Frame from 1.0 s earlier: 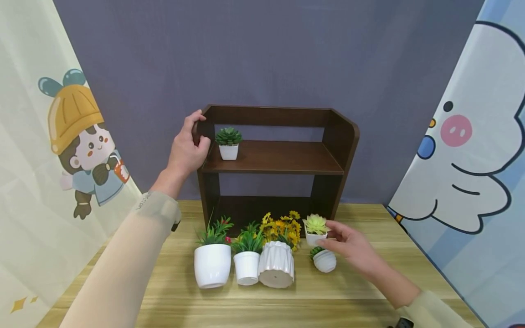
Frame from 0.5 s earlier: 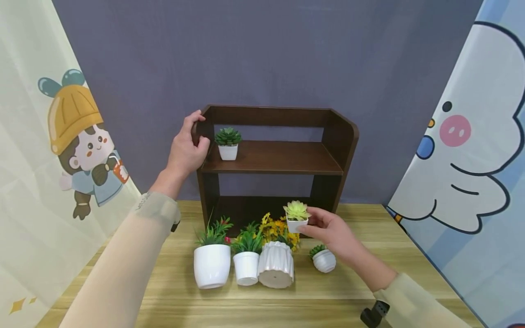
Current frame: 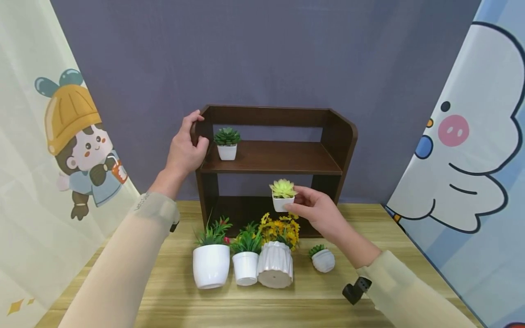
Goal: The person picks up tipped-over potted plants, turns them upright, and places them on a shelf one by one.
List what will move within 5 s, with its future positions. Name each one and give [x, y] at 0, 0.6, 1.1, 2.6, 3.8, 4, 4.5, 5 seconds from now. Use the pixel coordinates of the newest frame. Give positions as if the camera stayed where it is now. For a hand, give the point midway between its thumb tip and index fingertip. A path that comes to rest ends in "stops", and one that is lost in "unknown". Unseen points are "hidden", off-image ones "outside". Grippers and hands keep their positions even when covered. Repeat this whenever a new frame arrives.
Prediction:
light green succulent in square white pot: [283, 196] [277, 172] [273, 158] [266, 149] stops
right hand: [291, 198] [284, 174] [279, 159] [273, 149] [273, 150] [273, 150] [282, 158] [298, 197]

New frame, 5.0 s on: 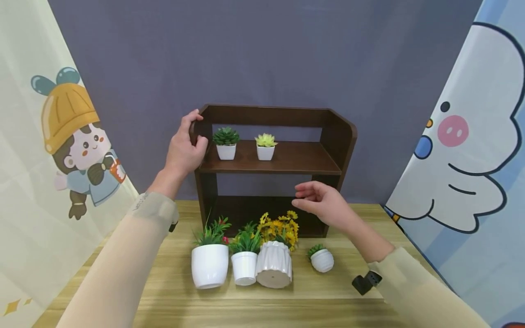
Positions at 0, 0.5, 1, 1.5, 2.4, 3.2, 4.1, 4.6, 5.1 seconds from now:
right hand: [297, 197] [317, 238] [339, 255] [337, 264] [324, 262] [329, 267] stops

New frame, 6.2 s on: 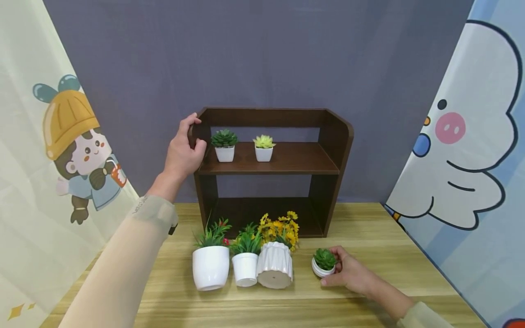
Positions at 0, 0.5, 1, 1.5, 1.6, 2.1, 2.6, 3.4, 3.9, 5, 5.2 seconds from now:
green succulent in round ribbed white pot: [324, 262] [323, 263] [323, 260] [324, 245] [323, 241] [320, 218] [313, 198] [310, 167] [306, 155] [304, 150] [303, 150]
right hand: [327, 270] [328, 267] [328, 266] [329, 251] [328, 248] [324, 224] [319, 203] [315, 171] [311, 158] [309, 151] [311, 150]

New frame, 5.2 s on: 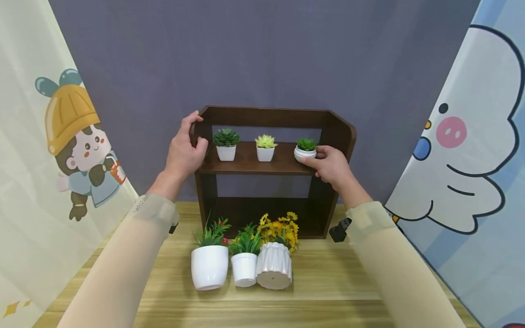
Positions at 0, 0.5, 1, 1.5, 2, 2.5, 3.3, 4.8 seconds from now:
right hand: [313, 151] [312, 152] [312, 152] [313, 152] [316, 153] [322, 171] [316, 236] [291, 277]

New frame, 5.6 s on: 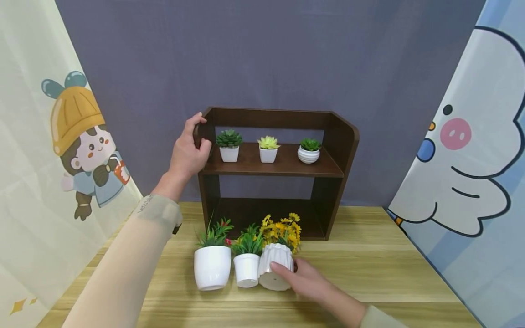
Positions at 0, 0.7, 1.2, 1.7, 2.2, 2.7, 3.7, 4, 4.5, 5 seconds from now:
yellow flowers in fluted white pot: [277, 256] [281, 255] [285, 253] [289, 250] stops
right hand: [280, 266] [283, 266] [290, 265] [295, 264] [296, 265] stops

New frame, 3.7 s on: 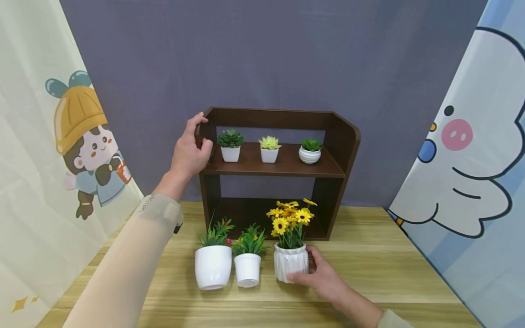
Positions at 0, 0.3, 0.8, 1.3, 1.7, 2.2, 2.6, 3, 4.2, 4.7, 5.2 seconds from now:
yellow flowers in fluted white pot: [291, 251] [292, 251] [293, 251] [292, 252] [294, 253] [295, 252] [296, 252] [296, 252] [302, 239] [303, 227] [303, 215]
right hand: [298, 265] [299, 265] [300, 265] [299, 267] [298, 269] [299, 272] [299, 272] [305, 268] [307, 251] [308, 237] [307, 225]

